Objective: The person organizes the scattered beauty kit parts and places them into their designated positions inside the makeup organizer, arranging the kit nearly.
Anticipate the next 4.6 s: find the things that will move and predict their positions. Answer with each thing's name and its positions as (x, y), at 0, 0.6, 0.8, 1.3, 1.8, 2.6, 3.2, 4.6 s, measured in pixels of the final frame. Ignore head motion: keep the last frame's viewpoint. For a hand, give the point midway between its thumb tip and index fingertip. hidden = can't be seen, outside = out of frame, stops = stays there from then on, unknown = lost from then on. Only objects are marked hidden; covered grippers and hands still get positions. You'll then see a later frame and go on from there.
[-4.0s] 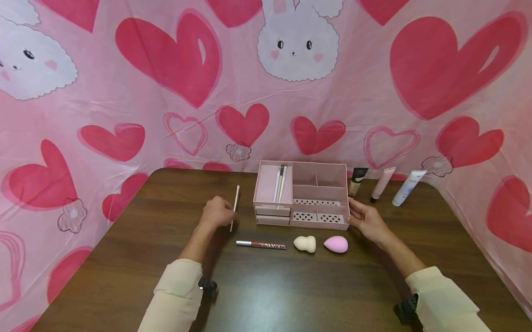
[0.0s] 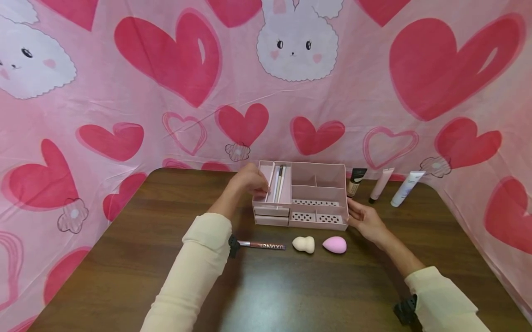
left hand: (268, 192) (269, 194) (270, 194) (266, 187) (258, 185) stops
right hand: (345, 208) (347, 209) (346, 209) (346, 208) (346, 209) (346, 208) (341, 206) (256, 248)

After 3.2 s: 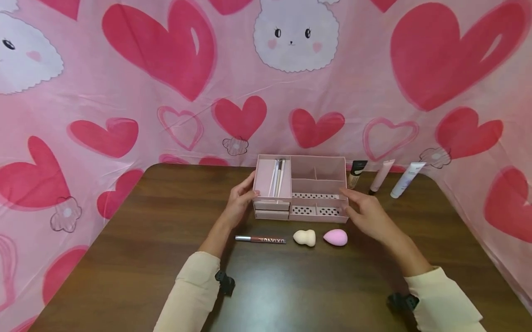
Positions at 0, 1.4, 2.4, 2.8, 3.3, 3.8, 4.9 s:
reddish-brown makeup stick with silver end: (260, 239) (259, 238) (261, 235) (264, 231) (275, 224) (286, 216) (316, 189)
right hand: (342, 200) (256, 244) (258, 239) (264, 234) (276, 228) (287, 220) (318, 193)

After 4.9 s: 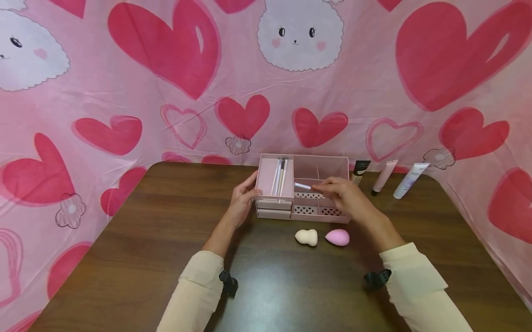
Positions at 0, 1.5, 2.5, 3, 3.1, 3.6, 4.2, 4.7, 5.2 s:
right hand: (321, 193) (316, 194) (318, 196) (318, 195) (318, 195) (319, 191) (319, 196) (310, 216) (309, 240)

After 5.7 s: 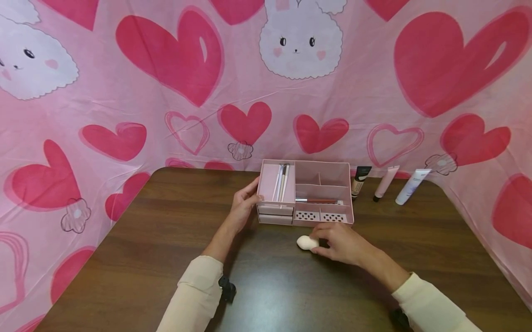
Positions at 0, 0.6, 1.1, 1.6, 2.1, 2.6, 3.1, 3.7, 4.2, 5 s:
cream gourd-shaped makeup sponge: (308, 243) (308, 243) (308, 243) (309, 233) (311, 215) (309, 210) (307, 212) stops
right hand: (312, 249) (312, 249) (311, 248) (314, 238) (316, 219) (314, 214) (311, 217) (310, 217) (309, 218) (314, 216)

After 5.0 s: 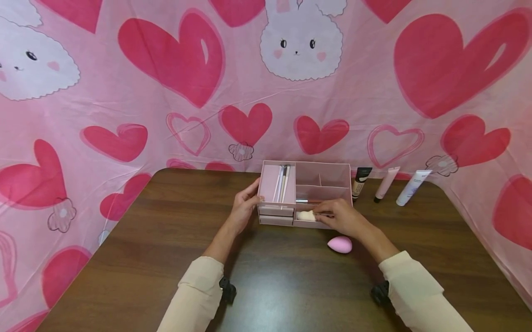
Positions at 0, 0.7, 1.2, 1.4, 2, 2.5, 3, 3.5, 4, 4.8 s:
pink teardrop makeup sponge: (340, 244) (340, 244) (340, 244) (340, 245) (340, 244) (340, 242) (341, 232) (342, 219) (339, 214) (332, 214)
right hand: (315, 217) (341, 234) (347, 246) (346, 249) (347, 251) (348, 248) (349, 236) (350, 222) (347, 216) (338, 217)

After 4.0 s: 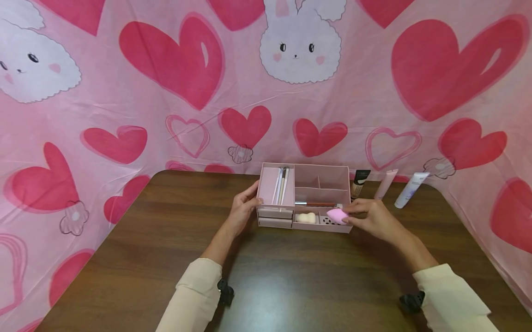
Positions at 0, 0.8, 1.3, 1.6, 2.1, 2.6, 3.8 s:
right hand: (346, 218) (336, 219) (336, 221) (336, 221) (337, 222) (339, 216) (433, 166)

